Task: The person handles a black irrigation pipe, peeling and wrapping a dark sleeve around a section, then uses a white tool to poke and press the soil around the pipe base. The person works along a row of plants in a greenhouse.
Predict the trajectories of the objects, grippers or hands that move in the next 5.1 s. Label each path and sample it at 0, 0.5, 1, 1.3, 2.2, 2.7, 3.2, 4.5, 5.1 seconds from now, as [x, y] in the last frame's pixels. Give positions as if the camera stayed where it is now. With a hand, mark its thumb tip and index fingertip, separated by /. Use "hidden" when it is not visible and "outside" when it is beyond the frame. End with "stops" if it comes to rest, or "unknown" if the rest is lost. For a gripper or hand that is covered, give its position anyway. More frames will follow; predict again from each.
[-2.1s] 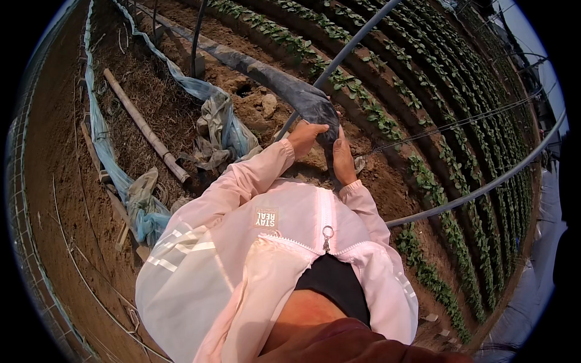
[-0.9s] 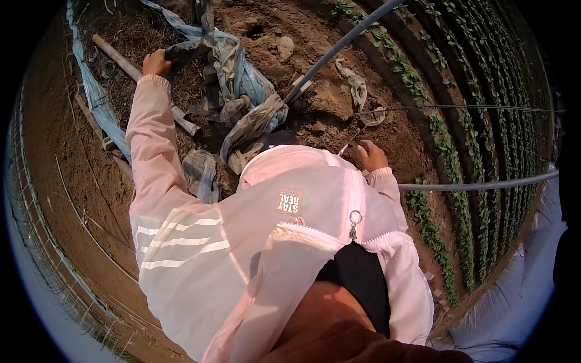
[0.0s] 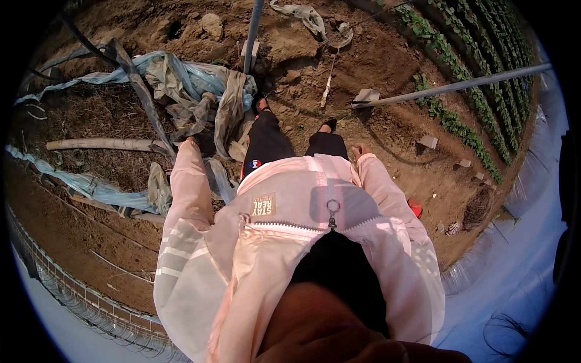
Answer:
whitish plastic film scrap: [310, 20] [310, 20] [310, 20] [310, 20] [310, 10] [384, 62] [395, 164] hidden hidden
left hand: [199, 136]/[195, 140] [242, 125]/[234, 127] [303, 106]/[298, 104] [300, 90]/[295, 85] [310, 98]/[310, 86] [316, 101]/[315, 89] [312, 106]/[314, 95] [307, 121]/[308, 116] [304, 120]/[301, 116]
right hand: [353, 148]/[355, 146] [348, 143]/[349, 139] [338, 132]/[336, 131] [339, 95]/[339, 94] [320, 13]/[322, 12] [418, 60]/[415, 56] [389, 184]/[397, 183] [329, 74]/[327, 70] [358, 129]/[361, 125]

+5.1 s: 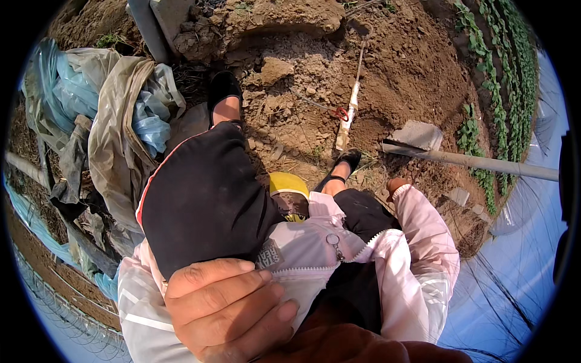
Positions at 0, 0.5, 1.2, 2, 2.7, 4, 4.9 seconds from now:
small hand hoe with white handle: [355, 91] [361, 93] [320, 139] [308, 132] [395, 127] [335, 69] [333, 109]
left hand: [293, 321]/[280, 303] [299, 317]/[266, 294] [276, 325]/[265, 313] [273, 321]/[258, 314] [276, 315]/[270, 307] [286, 306]/[273, 300] [305, 308]/[293, 305]
right hand: [383, 189]/[387, 181] [344, 118]/[339, 121] [311, 186]/[313, 178] [307, 172]/[310, 169] [355, 170]/[357, 158] [325, 105]/[329, 103] [328, 140]/[334, 137]

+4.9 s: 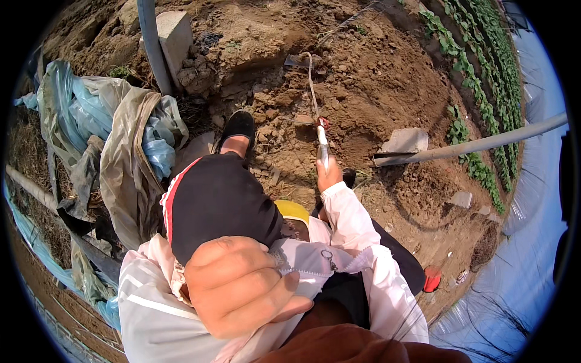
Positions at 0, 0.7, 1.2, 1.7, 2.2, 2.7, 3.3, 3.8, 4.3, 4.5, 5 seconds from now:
small hand hoe with white handle: [320, 130] [349, 124] [338, 129] [384, 47] [361, 94] [356, 108] [340, 122] [352, 109] [331, 145] [380, 89] [363, 135]
left hand: [303, 286]/[287, 275] [298, 276]/[289, 263] [297, 266]/[294, 253] [295, 241]/[291, 229] [315, 233]/[302, 216] [322, 258]/[305, 239] [335, 271]/[314, 252] [335, 280]/[314, 257] [336, 281]/[314, 255] [340, 283]/[317, 256] [340, 270]/[314, 246]
right hand: [321, 160]/[326, 157] [346, 148]/[344, 154] [337, 153]/[340, 155] [377, 77]/[380, 75] [358, 115]/[354, 122] [347, 133]/[347, 138] [339, 154]/[339, 157] [345, 141]/[343, 147] [330, 173]/[331, 178] [371, 116]/[370, 121] [355, 156]/[354, 165]

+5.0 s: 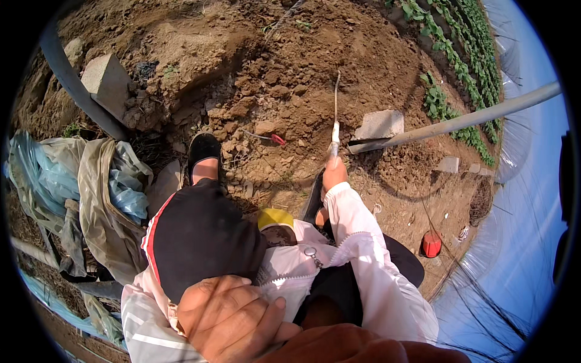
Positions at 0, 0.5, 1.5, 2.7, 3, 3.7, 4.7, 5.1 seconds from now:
small hand hoe with white handle: [336, 127] [326, 131] [325, 11] [302, 90] [313, 65] [337, 65] [236, 38] [233, 84]
left hand: [305, 320]/[278, 299] [309, 324]/[282, 299] [275, 289]/[264, 276] [277, 292]/[271, 274] [295, 304]/[286, 289] [313, 315]/[294, 298] [281, 325]/[263, 314] [235, 324]/[212, 313]
right hand: [331, 151]/[331, 160] [320, 158]/[319, 163] [317, 34]/[317, 39] [305, 116]/[306, 121] [311, 94]/[312, 100] [330, 87]/[331, 95] [257, 83]/[247, 92] [244, 125]/[247, 131]

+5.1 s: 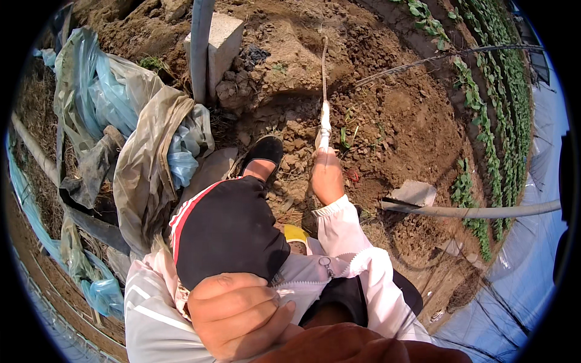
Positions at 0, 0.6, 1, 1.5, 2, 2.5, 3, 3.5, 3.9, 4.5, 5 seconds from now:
small hand hoe with white handle: [326, 109] [334, 103] [329, 125] [327, 140] [344, 90] [338, 116] [328, 124] [384, 25] [351, 54] [372, 128] [367, 50]
left hand: [294, 319]/[288, 305] [281, 327]/[268, 316] [263, 305]/[248, 294] [277, 307]/[258, 298] [297, 302]/[334, 303] [313, 324]/[317, 297] [308, 328]/[312, 309] [287, 69]/[278, 55] [298, 68]/[289, 44] [299, 66]/[287, 41] [303, 71]/[292, 44]
right hand: [321, 149]/[318, 154] [322, 143]/[321, 147] [318, 165]/[316, 169] [307, 181]/[307, 182] [336, 127]/[328, 134] [329, 151]/[323, 160] [316, 160]/[312, 167] [386, 59]/[375, 64] [353, 76]/[348, 88] [378, 166]/[371, 173] [365, 68]/[359, 76]

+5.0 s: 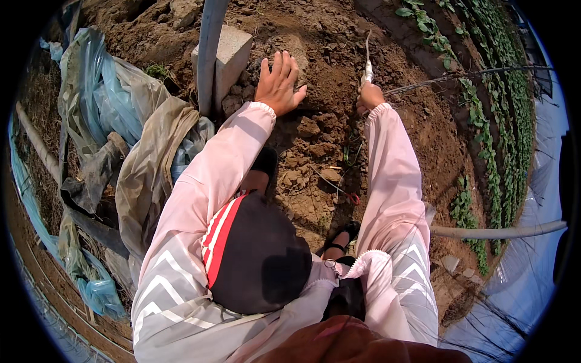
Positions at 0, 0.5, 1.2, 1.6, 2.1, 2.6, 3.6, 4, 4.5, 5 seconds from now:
small hand hoe with white handle: [369, 65] [362, 98] [357, 124] [363, 124] [358, 123] [350, 154] [353, 162] [350, 190] [364, 186] [338, 199]
right hand: [366, 83]/[359, 92] [362, 118]/[354, 129] [355, 156]/[349, 168] [362, 155]/[355, 168] [357, 155]/[348, 168] [351, 185]/[344, 195] [349, 188]/[341, 193] [350, 221]/[344, 225] [348, 223]/[343, 225] [341, 232]/[339, 234]

